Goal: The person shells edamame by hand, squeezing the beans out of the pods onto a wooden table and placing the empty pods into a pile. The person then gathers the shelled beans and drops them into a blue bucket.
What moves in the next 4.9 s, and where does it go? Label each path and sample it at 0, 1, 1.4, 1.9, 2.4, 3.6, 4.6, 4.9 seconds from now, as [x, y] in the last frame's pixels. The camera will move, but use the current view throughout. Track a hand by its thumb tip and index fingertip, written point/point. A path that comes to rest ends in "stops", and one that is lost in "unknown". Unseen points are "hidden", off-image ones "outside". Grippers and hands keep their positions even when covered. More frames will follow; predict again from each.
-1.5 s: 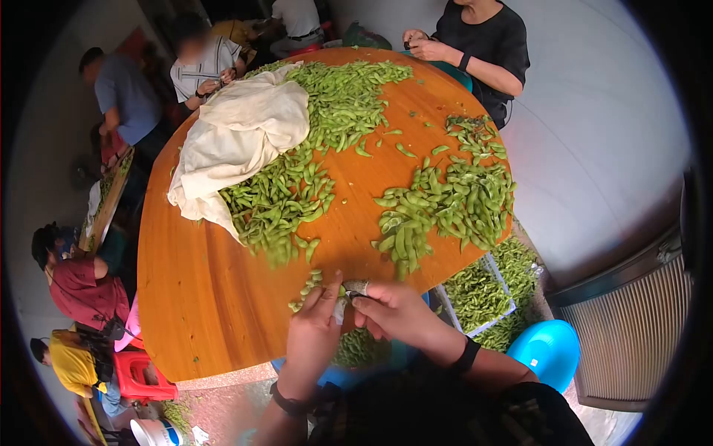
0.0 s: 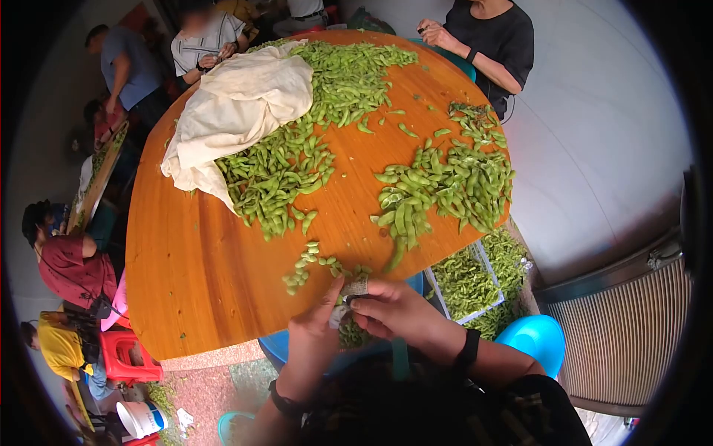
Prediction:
small knife with teal handle: [359, 300] [374, 280] [363, 296] [366, 300] [430, 194] [370, 287] [363, 302] [360, 304]
green edamame pod: [343, 299] [321, 294] [344, 298] [348, 303] [416, 188] hidden hidden hidden
left hand: [334, 307]/[338, 278] [331, 303]/[335, 288] [351, 311]/[341, 272] [342, 313]/[342, 308] [302, 249]/[304, 242] [344, 299]/[351, 271] [335, 292]/[339, 282] [339, 297]/[347, 284]
right hand: [352, 305]/[346, 307] [369, 289]/[361, 280] [352, 304]/[349, 295] [351, 306]/[359, 302] [427, 204]/[428, 214] [362, 292]/[350, 290] [362, 312]/[365, 314] [360, 313]/[362, 313]

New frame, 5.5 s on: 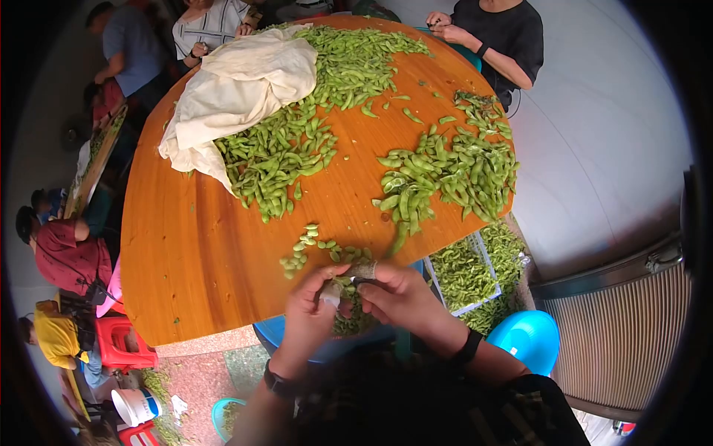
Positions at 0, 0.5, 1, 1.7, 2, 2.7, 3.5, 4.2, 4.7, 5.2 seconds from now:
small knife with teal handle: [369, 283] [363, 289] [358, 287] [425, 192] [429, 196] [429, 194] [363, 239] [361, 241] [354, 243] [353, 253]
handful of shelled beans: [315, 245] [315, 245] [315, 245] [315, 245] [366, 264] hidden hidden hidden hidden hidden
green edamame pod: [344, 284] [337, 284] [330, 286] [410, 186] hidden hidden hidden hidden hidden hidden
green edamame pod: hidden hidden hidden hidden hidden hidden [343, 233] [340, 237] [336, 236] [330, 248]
left hand: [333, 294]/[348, 269] [335, 298]/[345, 269] [337, 288]/[342, 273] [295, 278]/[281, 252] [359, 257]/[352, 225] [320, 186]/[319, 175] [340, 249]/[343, 219] [332, 252]/[344, 228] [336, 248]/[344, 230] [323, 246]/[335, 236]
right hand: [362, 293]/[349, 287] [355, 294]/[344, 283] [348, 293]/[338, 287] [423, 195]/[417, 199] [424, 197]/[422, 204] [426, 199]/[421, 202] [361, 245]/[358, 257] [356, 243]/[348, 248] [349, 250]/[339, 245] [346, 261]/[337, 250]

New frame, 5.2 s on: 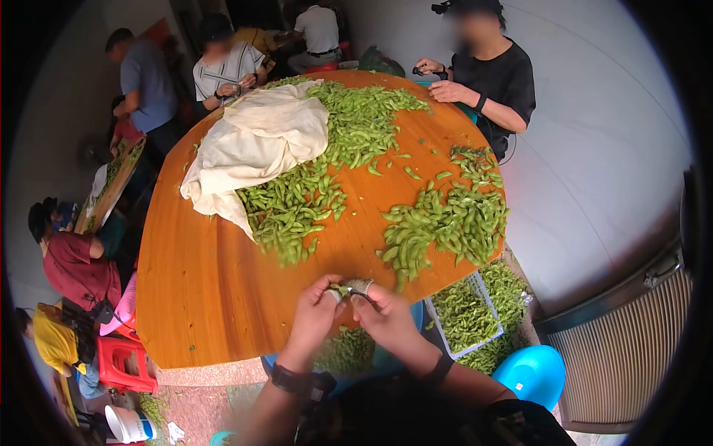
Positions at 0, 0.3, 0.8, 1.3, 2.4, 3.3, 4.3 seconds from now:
small knife with teal handle: [359, 294] [387, 273] [400, 268] [371, 284] [398, 272] [372, 285] [380, 321]
green edamame pod: [340, 290] [366, 273] hidden hidden hidden hidden hidden
green edamame pod: hidden hidden hidden [356, 277] [385, 265] hidden hidden
green edamame pod: hidden hidden hidden hidden hidden [358, 281] [346, 300]
left hand: [334, 289]/[344, 281] [327, 315]/[343, 305] [316, 258]/[312, 252] [348, 286]/[354, 273] [347, 281]/[352, 268] [350, 298]/[355, 273] [337, 305]/[347, 288]
right hand: [353, 301]/[345, 292] [383, 278]/[373, 268] [399, 271]/[390, 270] [371, 289]/[362, 292] [395, 279]/[387, 276] [371, 290]/[369, 301] [361, 301]/[354, 305]

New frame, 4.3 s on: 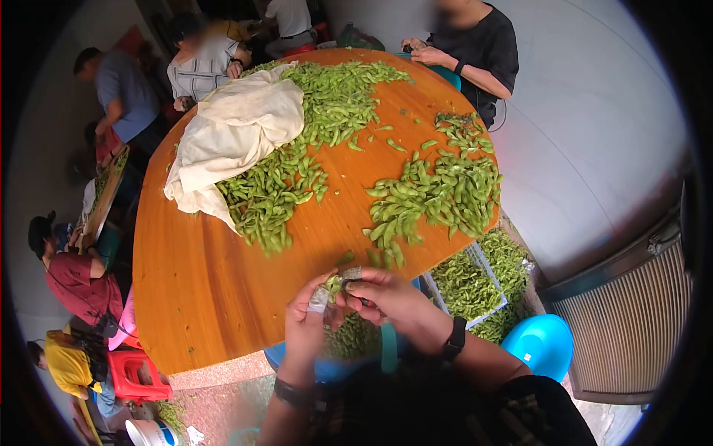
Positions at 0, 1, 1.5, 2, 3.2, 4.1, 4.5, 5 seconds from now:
small knife with teal handle: [371, 306] [345, 299] [364, 329] [356, 315] [358, 323] [429, 249] [427, 248] [357, 275]
green edamame pod: [333, 285] [330, 293] [331, 305] [338, 312] [337, 311] [408, 226] hidden hidden
left hand: [324, 292]/[333, 273] [331, 299]/[329, 277] [333, 306]/[332, 282] [349, 317]/[334, 282] [332, 315]/[339, 302] [342, 335]/[345, 320] [287, 241]/[279, 239] [341, 294]/[336, 269]
right hand: [349, 286]/[342, 291] [341, 303]/[333, 302] [343, 310]/[332, 314] [347, 312]/[340, 318] [348, 314]/[345, 321] [421, 231]/[411, 226] [420, 233]/[419, 242] [358, 285]/[352, 290]

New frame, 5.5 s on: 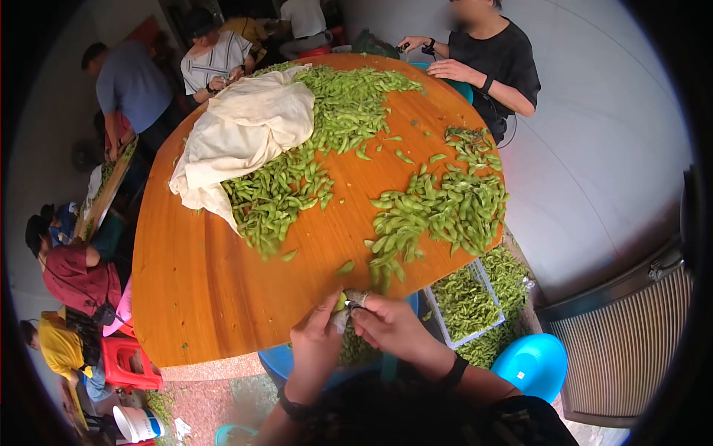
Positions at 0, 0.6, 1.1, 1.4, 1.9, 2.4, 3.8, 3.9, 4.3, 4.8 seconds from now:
small knife with teal handle: [358, 308] [358, 320] [384, 340] [358, 324] [346, 326] [339, 330] [345, 323] [345, 325] [380, 278] [362, 291]
green edamame pod: [340, 302] [335, 310] [337, 319] [335, 317] [326, 322] [320, 324] [322, 319] [322, 321] [362, 277] hidden
green edamame pod: [289, 255] [289, 255] [289, 255] [289, 255] [289, 255] [289, 255] [289, 255] [289, 255] [289, 255] [304, 275]
left hand: [337, 315]/[336, 292] [334, 321]/[331, 303] [327, 326]/[333, 307] [341, 327]/[334, 307] [316, 326]/[321, 313] [314, 331]/[317, 315] [323, 325]/[331, 327] [322, 328]/[331, 325] [304, 316]/[318, 303] [292, 275]/[292, 265]
right hand: [355, 314]/[355, 324] [349, 318]/[344, 319] [354, 322]/[342, 325] [350, 327]/[339, 325] [342, 331]/[331, 326] [337, 332]/[324, 326] [340, 325]/[329, 323] [339, 329]/[329, 326] [381, 279]/[370, 269] [366, 295]/[353, 286]

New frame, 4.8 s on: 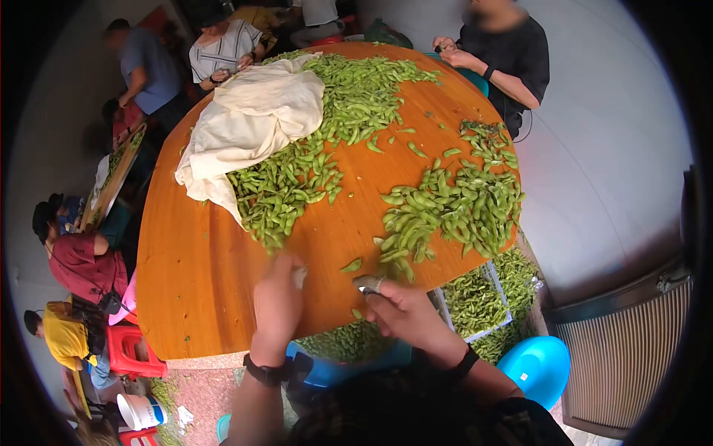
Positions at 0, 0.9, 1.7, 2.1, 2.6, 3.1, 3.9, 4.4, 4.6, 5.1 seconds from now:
small knife with teal handle: [369, 292] [355, 318] [355, 332] [417, 263] [418, 263] [369, 276] [350, 301] [364, 321] [348, 304] [332, 307]
green edamame pod: [308, 272] [340, 312] [339, 327] [403, 261] hidden hidden hidden hidden hidden hidden
green edamame pod: hidden hidden hidden hidden hidden [318, 267] [333, 292] [323, 298] [324, 294] [318, 295]
left hand: [297, 272]/[297, 262] [332, 320]/[334, 312] [329, 330]/[335, 320] [337, 351]/[349, 336] [285, 277]/[294, 259] [309, 279]/[313, 266] [334, 310]/[331, 286] [311, 299]/[323, 278] [324, 301]/[327, 280] [310, 304]/[319, 289]
right hand: [373, 297]/[359, 287] [348, 324]/[340, 327] [352, 337]/[344, 330] [415, 269]/[414, 263] [413, 266]/[418, 270] [373, 285]/[363, 285] [344, 303]/[339, 311] [338, 297]/[330, 305] [334, 299]/[329, 306] [330, 305]/[319, 302]

